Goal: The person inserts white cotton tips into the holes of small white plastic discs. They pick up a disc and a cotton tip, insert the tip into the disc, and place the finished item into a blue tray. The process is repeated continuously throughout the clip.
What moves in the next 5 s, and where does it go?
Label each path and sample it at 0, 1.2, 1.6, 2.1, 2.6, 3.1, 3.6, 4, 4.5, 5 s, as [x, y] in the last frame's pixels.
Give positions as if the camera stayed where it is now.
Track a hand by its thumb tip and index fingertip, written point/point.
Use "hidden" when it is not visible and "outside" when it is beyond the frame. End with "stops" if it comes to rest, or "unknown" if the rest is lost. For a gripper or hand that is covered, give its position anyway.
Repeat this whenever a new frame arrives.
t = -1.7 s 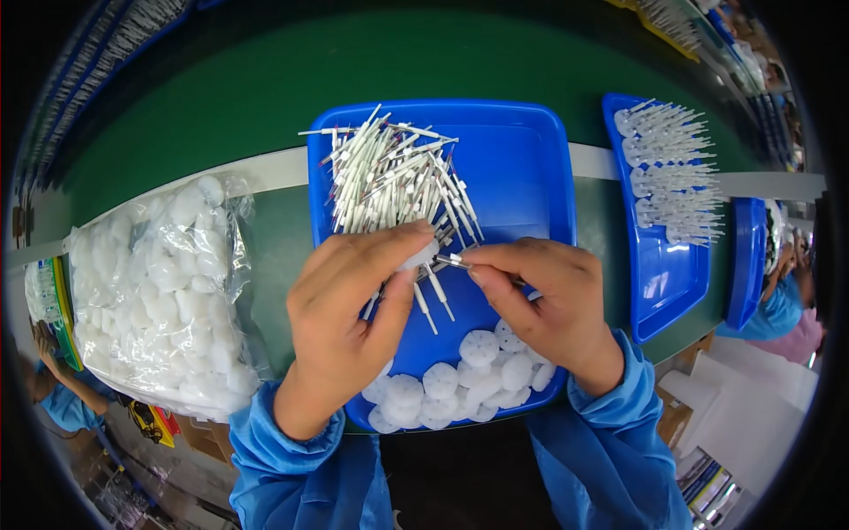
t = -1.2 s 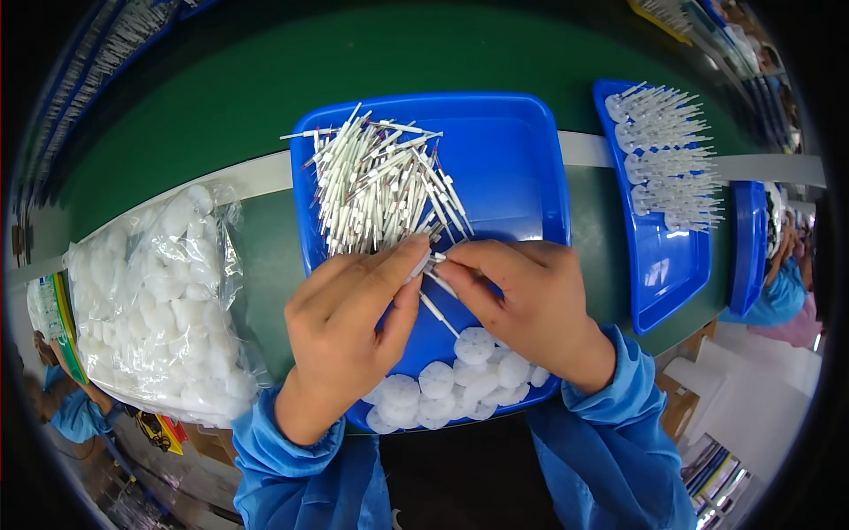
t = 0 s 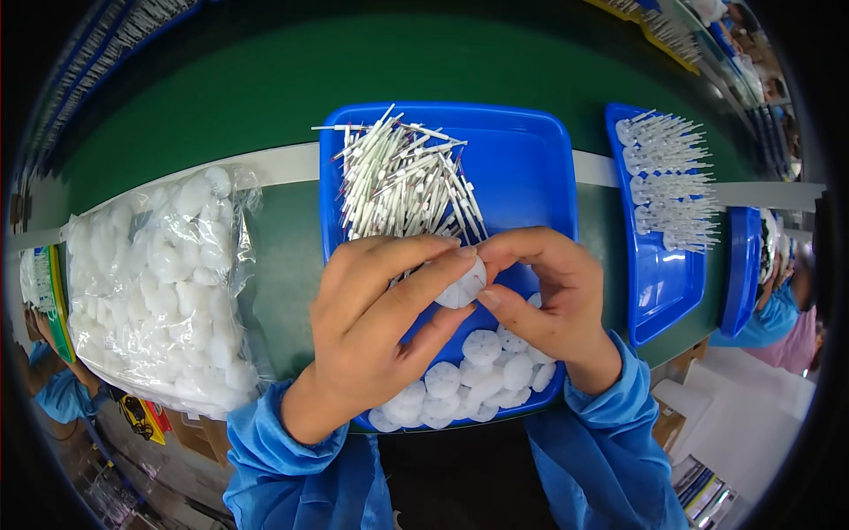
white perforated plastic disc: [460, 282] [470, 285] [462, 286] [413, 264] [427, 262] [426, 252] [444, 260] [435, 261] [444, 269] [463, 280]
thin white tip stick: hidden hidden hidden [484, 201] [487, 277] [478, 268] [476, 261] [464, 257] [488, 268] hidden
left hand: [450, 305]/[464, 257] [451, 311]/[475, 260] [464, 321]/[479, 269] [402, 267]/[419, 226] [423, 279]/[435, 237] [421, 274]/[431, 228] [427, 276]/[447, 234] [428, 288]/[435, 238] [450, 305]/[434, 242] [454, 307]/[464, 257]
right hand: [476, 296]/[475, 251] [478, 297]/[487, 263] [486, 312]/[500, 263] [501, 208]/[498, 190] [476, 286]/[480, 263] [482, 284]/[482, 266] [465, 277]/[477, 259] [469, 272]/[474, 253] [472, 274]/[480, 245] [485, 281]/[482, 245]

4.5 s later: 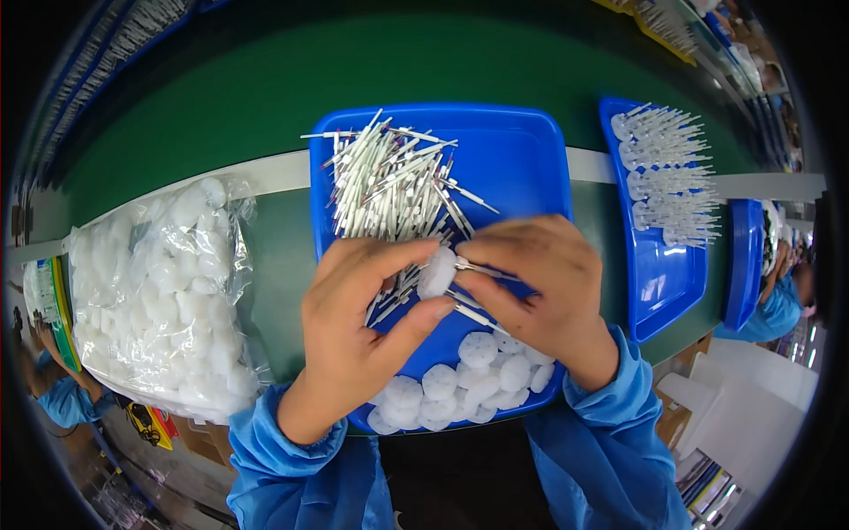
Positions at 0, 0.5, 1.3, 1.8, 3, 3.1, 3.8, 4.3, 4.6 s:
white perforated plastic disc: [436, 272] [461, 280] [417, 268] [424, 262] [425, 273] [426, 273] [436, 286] [451, 288] [457, 287]
thin white tip stick: [472, 197] [472, 197] [473, 196] [475, 275] [458, 266] [459, 266] hidden hidden hidden
left hand: [443, 307]/[425, 245] [448, 309]/[455, 259] [394, 279]/[421, 240] [406, 285]/[417, 230] [418, 292]/[432, 249] [419, 293]/[432, 251] [444, 307]/[446, 256] stops
right hand: [465, 275]/[471, 246] [478, 283]/[473, 247] [484, 209]/[476, 184] [478, 287]/[470, 262] [456, 283]/[470, 262] [454, 283]/[468, 263] [461, 299]/[452, 254] [467, 306]/[462, 265] [461, 309]/[461, 261]

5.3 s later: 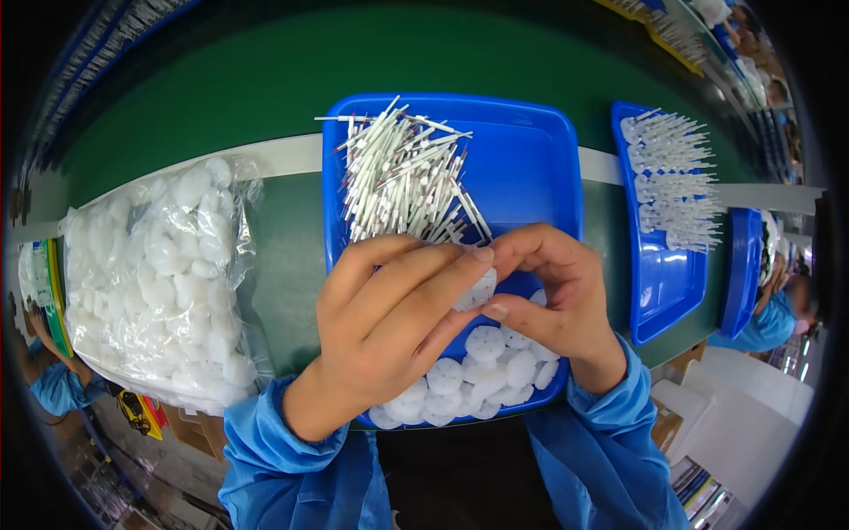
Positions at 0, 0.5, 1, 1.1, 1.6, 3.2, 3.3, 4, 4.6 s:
white perforated plastic disc: [472, 285] [466, 293] [456, 300] [455, 301] [459, 285] [662, 243] stops
white perforated plastic disc: hidden hidden hidden hidden hidden hidden hidden [381, 355] [438, 183]
thin white tip stick: hidden [487, 229] [487, 229] [487, 229] [487, 229] [487, 229] [487, 229] [491, 260] [489, 199]
left hand: [460, 306]/[476, 254] [434, 300]/[474, 260] [447, 305]/[457, 292] [446, 306]/[455, 294] [452, 301]/[454, 294] [409, 323]/[420, 299] [411, 317]/[423, 293] [358, 371]/[389, 337] [429, 205]/[439, 157]
right hand: [482, 306]/[487, 265] [508, 301]/[508, 280] [497, 304]/[498, 288] [497, 303]/[497, 289] [509, 304]/[511, 288] [637, 277]/[645, 271] [631, 282]/[640, 277] [509, 255]/[504, 247] [487, 214]/[494, 179]

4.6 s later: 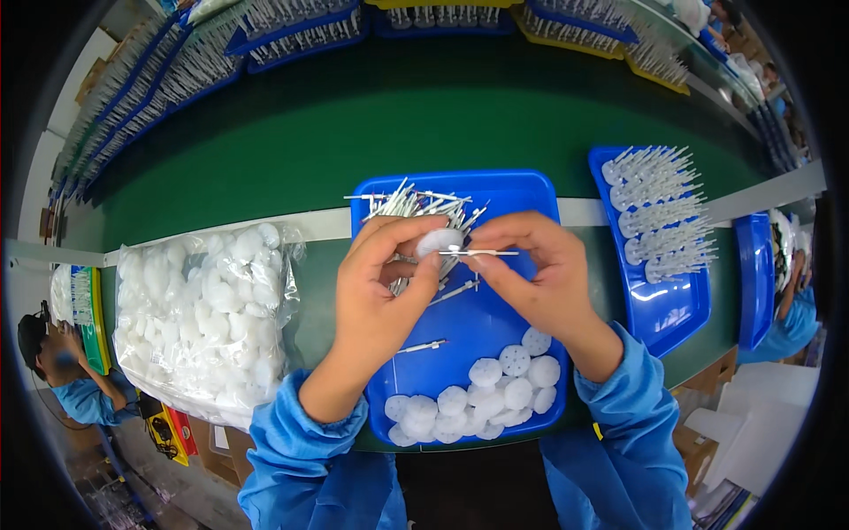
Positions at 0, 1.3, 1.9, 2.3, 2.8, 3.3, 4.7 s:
white perforated plastic disc: [439, 244] [436, 254] [441, 258] [455, 271] [459, 277] [415, 257] [445, 267]
thin white tip stick: [478, 253] [463, 249] [475, 256] [467, 269] [457, 285] [446, 302] hidden
thin white tip stick: [452, 293] [452, 293] hidden hidden hidden [457, 294] [467, 257]
left hand: [434, 261]/[438, 224] [431, 271]/[439, 234] [453, 285]/[439, 234] [458, 288]/[461, 249] [460, 292]/[467, 255] [423, 264]/[429, 232] [438, 286]/[447, 248]
right hand: [478, 265]/[480, 237] [460, 262]/[470, 251] [471, 268]/[468, 234] [464, 278]/[465, 241] [473, 274]/[471, 249] [479, 298]/[467, 286] [466, 267]/[471, 259]

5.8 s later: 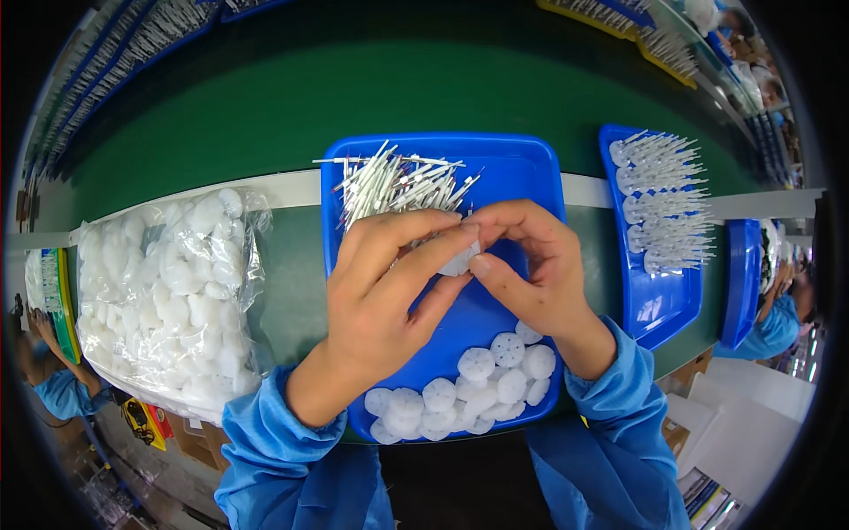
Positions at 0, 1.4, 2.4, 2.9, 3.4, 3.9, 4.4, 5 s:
white perforated plastic disc: [458, 256] [414, 227] [432, 232] [432, 246] [449, 247] [458, 257] [473, 273] [412, 224]
thin white tip stick: hidden [506, 236] [464, 236] [455, 234] hidden hidden hidden hidden
left hand: [449, 273]/[465, 232] [420, 233]/[429, 194] [422, 246]/[438, 206] [429, 271]/[432, 224] [450, 277]/[449, 221] [450, 279]/[464, 232] [460, 295]/[476, 243] [405, 233]/[418, 188]
right hand: [467, 264]/[467, 223] [514, 250]/[511, 235] [460, 250]/[466, 235] [454, 249]/[461, 236] [476, 255]/[469, 211] [468, 270]/[466, 224] [489, 260]/[483, 241] [506, 198]/[505, 189]

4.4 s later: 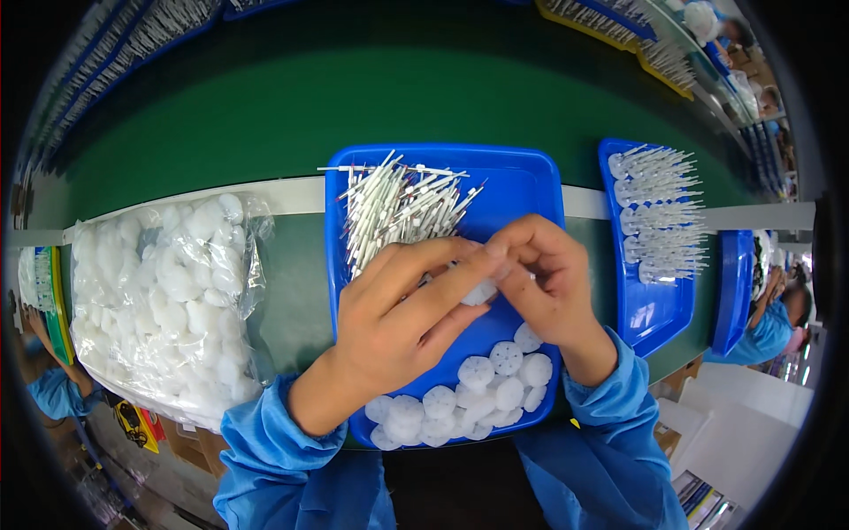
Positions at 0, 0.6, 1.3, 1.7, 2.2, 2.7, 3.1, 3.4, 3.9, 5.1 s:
white perforated plastic disc: [476, 284] [418, 235] [420, 232] [442, 244] [438, 256] [450, 266] [458, 268] [460, 271] [386, 227] [430, 241]
thin white tip stick: hidden [487, 205] [468, 254] [468, 250] [459, 247] hidden hidden hidden hidden hidden
thin white tip stick: [413, 342] [413, 342] [413, 342] [413, 342] hidden hidden hidden hidden [390, 349] [464, 252]
left hand: [463, 305]/[482, 255] [411, 244]/[424, 199] [418, 250]/[427, 209] [431, 266]/[448, 225] [429, 283]/[438, 238] [450, 291]/[454, 242] [456, 299]/[465, 242] [459, 295]/[469, 244] [383, 234]/[392, 197] [415, 265]/[437, 225]
right hand: [491, 271]/[486, 252] [508, 209]/[507, 200] [469, 270]/[467, 243] [461, 259]/[467, 244] [456, 261]/[467, 249] [470, 273]/[468, 233] [482, 263]/[477, 241] [473, 273]/[479, 247] [430, 358]/[413, 347] [460, 266]/[466, 252]

